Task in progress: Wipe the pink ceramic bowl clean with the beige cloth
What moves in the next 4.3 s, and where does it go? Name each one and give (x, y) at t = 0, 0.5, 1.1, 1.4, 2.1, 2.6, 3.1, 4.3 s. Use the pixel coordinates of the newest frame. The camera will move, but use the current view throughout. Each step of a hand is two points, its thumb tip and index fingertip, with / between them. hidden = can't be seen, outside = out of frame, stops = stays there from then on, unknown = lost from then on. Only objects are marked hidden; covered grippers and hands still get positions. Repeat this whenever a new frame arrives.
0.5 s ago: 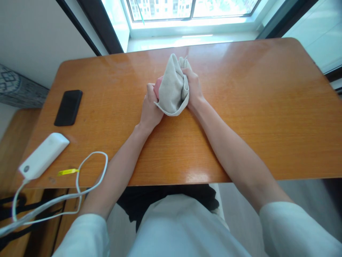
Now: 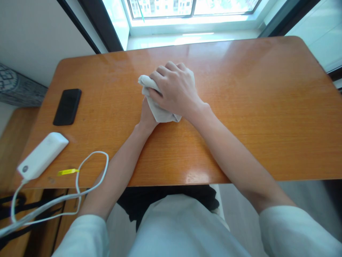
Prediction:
beige cloth: (156, 106) (174, 85) (155, 103) (160, 85) (168, 88) (160, 86) hidden (153, 92)
pink ceramic bowl: (159, 85) (160, 84) hidden hidden (158, 92) (159, 88) (160, 84) hidden
right hand: (142, 92)/(159, 90) (184, 54)/(181, 76) (144, 85)/(161, 86) (157, 62)/(171, 80) (165, 63)/(173, 80) (158, 63)/(170, 81) unknown

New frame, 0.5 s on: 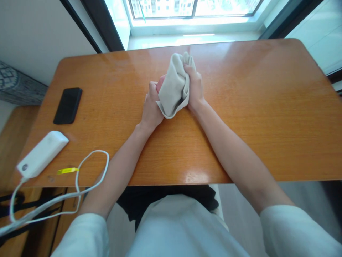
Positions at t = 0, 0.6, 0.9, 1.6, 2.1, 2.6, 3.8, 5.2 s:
beige cloth: (175, 85) (156, 102) (161, 85) (169, 88) (161, 86) hidden (154, 92) (161, 86)
pink ceramic bowl: (161, 84) hidden hidden (159, 92) (160, 88) (161, 84) hidden hidden
right hand: (185, 55)/(182, 76) (145, 85)/(162, 86) (159, 62)/(172, 80) (166, 63)/(174, 80) (160, 63)/(171, 81) unknown

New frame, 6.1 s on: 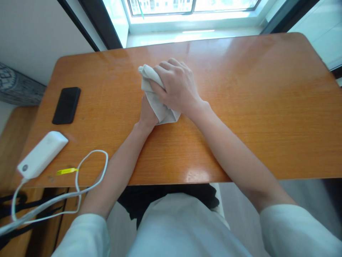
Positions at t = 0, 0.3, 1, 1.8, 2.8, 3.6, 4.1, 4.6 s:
beige cloth: (154, 97) (175, 83) (216, 67) (184, 71) (158, 70) (156, 69) (182, 70) (159, 69)
pink ceramic bowl: (158, 84) (160, 85) (170, 86) (172, 86) (162, 94) (161, 94) (171, 87) (164, 93)
right hand: (146, 78)/(154, 86) (181, 54)/(179, 77) (255, 42)/(218, 56) (189, 52)/(176, 70) (156, 71)/(161, 84) (151, 73)/(161, 84) (184, 55)/(177, 74) (152, 72)/(169, 83)

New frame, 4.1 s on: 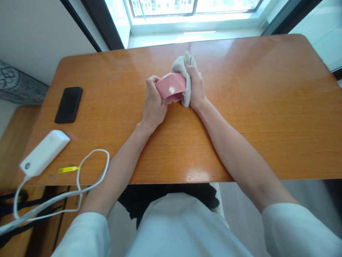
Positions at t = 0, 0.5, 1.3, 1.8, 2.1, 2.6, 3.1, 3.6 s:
beige cloth: (183, 70) (161, 69) (157, 71) (155, 71) (184, 68) (162, 66) (183, 69) (149, 78)
pink ceramic bowl: (172, 87) (165, 94) (166, 87) (158, 93) (168, 86) (163, 91) (170, 87) hidden
left hand: (171, 94)/(160, 84) (172, 96)/(165, 88) (163, 91)/(157, 87) (167, 91)/(159, 85) (165, 90)/(158, 86) (172, 96)/(162, 87) (166, 90)/(158, 88) (165, 90)/(162, 86)
right hand: (185, 56)/(178, 74) (153, 72)/(170, 83) unknown

